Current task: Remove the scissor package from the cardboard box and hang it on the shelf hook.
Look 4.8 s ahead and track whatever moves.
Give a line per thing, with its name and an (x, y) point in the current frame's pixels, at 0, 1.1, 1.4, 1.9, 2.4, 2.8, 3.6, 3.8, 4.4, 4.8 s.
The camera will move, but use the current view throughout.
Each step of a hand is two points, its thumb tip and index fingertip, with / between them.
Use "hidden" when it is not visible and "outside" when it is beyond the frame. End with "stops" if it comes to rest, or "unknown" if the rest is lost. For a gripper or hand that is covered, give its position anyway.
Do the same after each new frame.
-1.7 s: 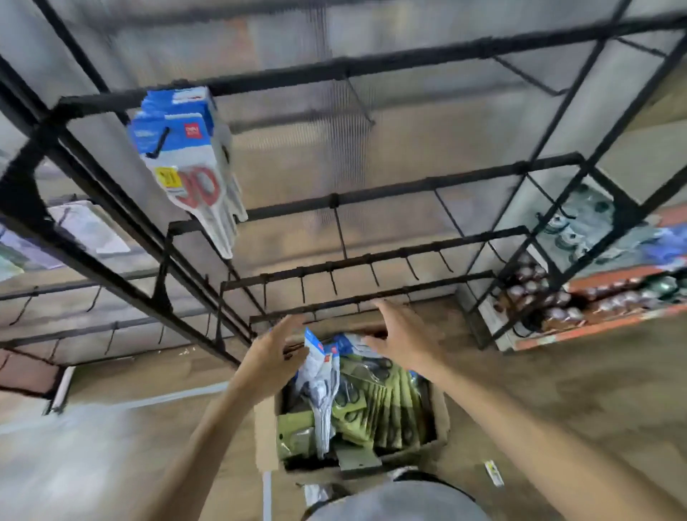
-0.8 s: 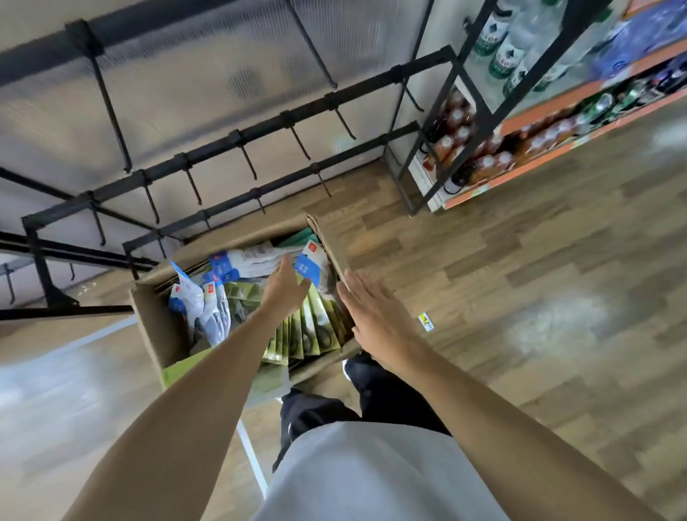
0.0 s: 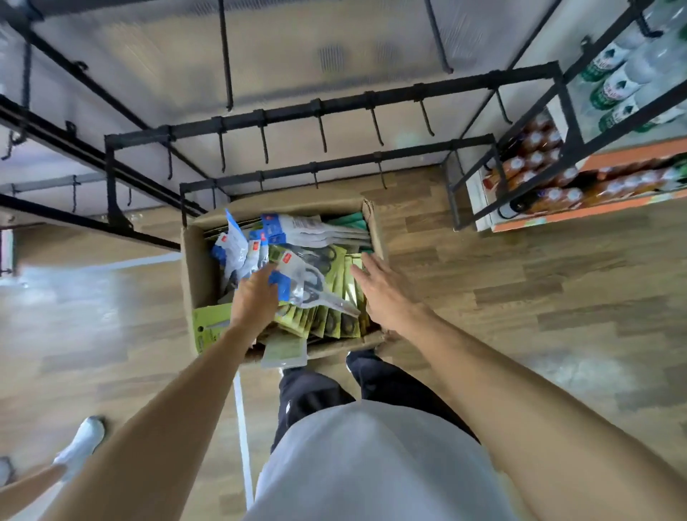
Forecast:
grey scissors in blue-and-white header package: (304, 286) (244, 324) (230, 311) (173, 256) outside outside outside outside outside outside
red scissors in blue header package: (301, 230) (270, 239) (298, 232) (253, 229) outside outside outside hidden hidden hidden
left hand: (272, 283)/(272, 268) (203, 336)/(205, 324) (200, 320)/(204, 303) (122, 270)/(131, 251) outside outside outside outside unknown
right hand: (377, 296)/(353, 258) (279, 242)/(279, 243) (310, 226)/(306, 220) (264, 203)/(258, 198) outside unknown

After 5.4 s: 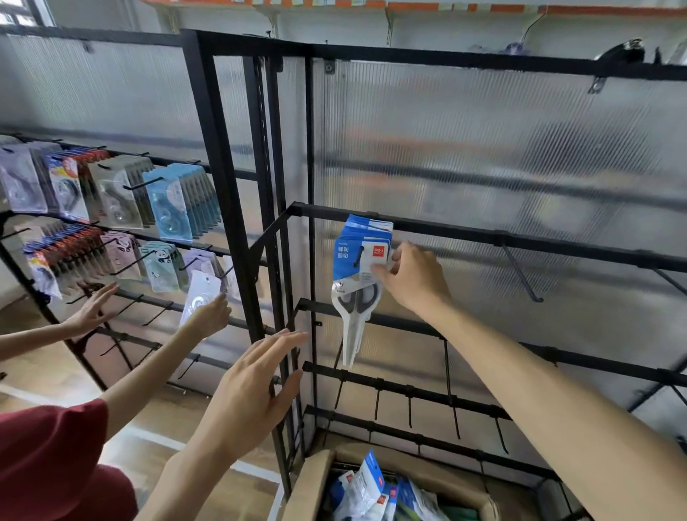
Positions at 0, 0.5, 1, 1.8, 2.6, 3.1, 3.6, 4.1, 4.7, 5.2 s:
red scissors in blue header package: hidden hidden hidden (436, 497) (459, 519) outside (460, 500) (390, 375) (348, 317) (359, 293)
grey scissors in blue header package: hidden hidden hidden hidden (440, 516) (424, 516) (395, 486) (317, 405) (279, 344) (302, 330)
left hand: (299, 373)/(307, 334) (340, 387)/(354, 350) (380, 452)/(398, 423) (394, 510)/(405, 482) (444, 507)/(442, 503) outside (384, 460)/(377, 465) (303, 370)/(301, 380) (260, 309)/(266, 308) (284, 297)/(286, 301)
right hand: (371, 265)/(389, 259) (385, 348)/(401, 313) (447, 451)/(454, 401) outside/(453, 486) outside/(463, 514) outside (466, 477)/(461, 478) (401, 338)/(400, 355) (360, 269)/(369, 295) (374, 253)/(376, 275)

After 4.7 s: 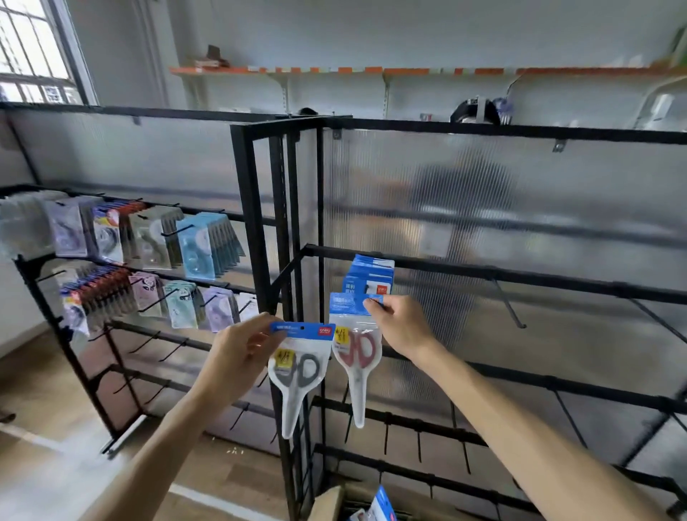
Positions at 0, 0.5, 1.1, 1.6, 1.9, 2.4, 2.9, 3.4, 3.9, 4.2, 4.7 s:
red scissors in blue header package: (356, 344) (366, 324) (364, 315) hidden hidden hidden hidden hidden hidden hidden hidden
grey scissors in blue header package: (297, 367) (317, 355) (320, 362) (355, 336) (358, 332) (365, 324) (361, 340) (359, 324) (356, 332) stops
left hand: (283, 336)/(287, 335) (302, 326)/(304, 329) (307, 332)/(309, 330) (319, 324)/(331, 290) (324, 333)/(337, 301) (327, 331)/(338, 300) (338, 337)/(351, 309) (327, 349)/(340, 321) (340, 430)/(351, 402) (352, 497)/(363, 472) outside/(401, 519)
right hand: (366, 301)/(375, 324) (378, 287)/(380, 307) (361, 352)/(362, 333) (366, 295)/(365, 300) (368, 292)/(367, 302) (376, 290)/(375, 292) (368, 294)/(369, 300) (372, 294)/(389, 297) (385, 421)/(402, 391) (405, 488)/(421, 450) outside

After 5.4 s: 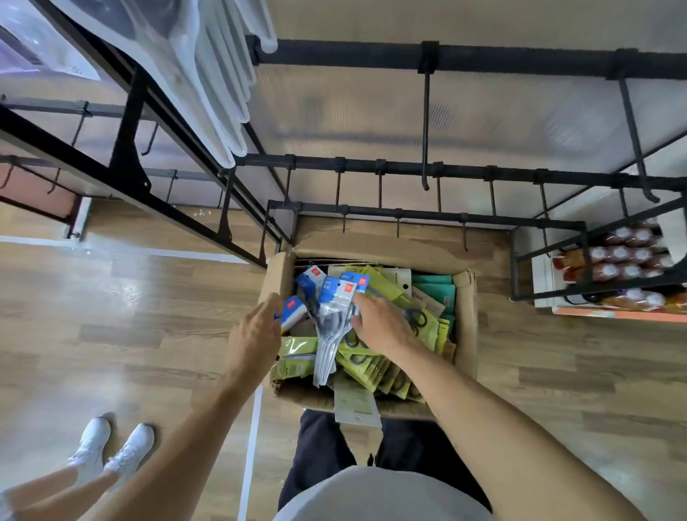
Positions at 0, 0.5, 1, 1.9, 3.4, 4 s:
red scissors in blue header package: (293, 314) (269, 322) (268, 302) (114, 154) (176, 40) (212, 21)
grey scissors in blue-and-white header package: (334, 317) (328, 323) (323, 320) outside hidden hidden
left hand: (271, 322)/(277, 314) (239, 335)/(249, 325) (225, 312)/(235, 303) outside unknown
right hand: (355, 315)/(356, 307) (347, 299)/(338, 290) (330, 304)/(328, 301) unknown

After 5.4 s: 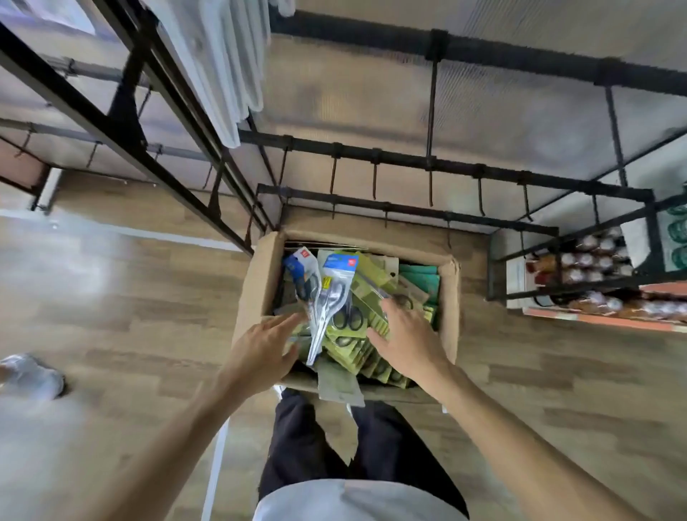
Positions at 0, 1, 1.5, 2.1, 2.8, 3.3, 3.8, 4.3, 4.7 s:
grey scissors in blue header package: (332, 295) (342, 302) (361, 306) (399, 325) (291, 195) outside outside hidden hidden
grey scissors in blue-and-white header package: (306, 281) (310, 287) (309, 290) (316, 356) (153, 243) outside outside outside outside
left hand: (294, 348)/(305, 319) (302, 283)/(299, 248) (296, 264)/(299, 265) (288, 348)/(300, 325) (120, 200)/(126, 179) outside outside outside unknown
right hand: (367, 324)/(381, 302) (369, 287)/(368, 275) (390, 297)/(391, 283) (412, 323)/(406, 313) (327, 143)/(313, 141) unknown

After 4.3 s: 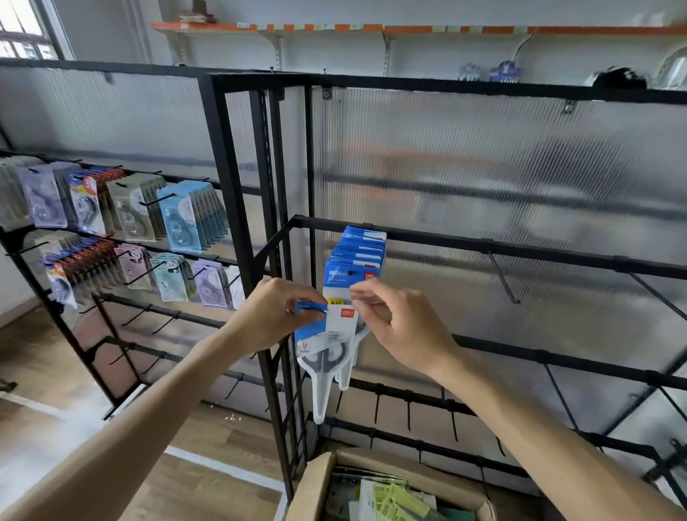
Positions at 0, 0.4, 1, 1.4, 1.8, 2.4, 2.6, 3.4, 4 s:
grey scissors in blue-and-white header package: (324, 347) (339, 327) (347, 314) (352, 305) (350, 303) (349, 310) stops
left hand: (320, 316)/(326, 305) (322, 305)/(331, 272) (318, 313)/(331, 278) (337, 324)/(354, 276) (337, 326)/(352, 281) (321, 355)/(337, 309) (332, 367)/(349, 319) outside/(379, 482) outside/(387, 513)
right hand: (355, 303)/(352, 290) (353, 288)/(353, 287) (362, 268)/(364, 273) (356, 266)/(370, 262) (356, 272)/(375, 264) (371, 316)/(391, 286) (372, 335)/(389, 302) outside/(425, 471) outside

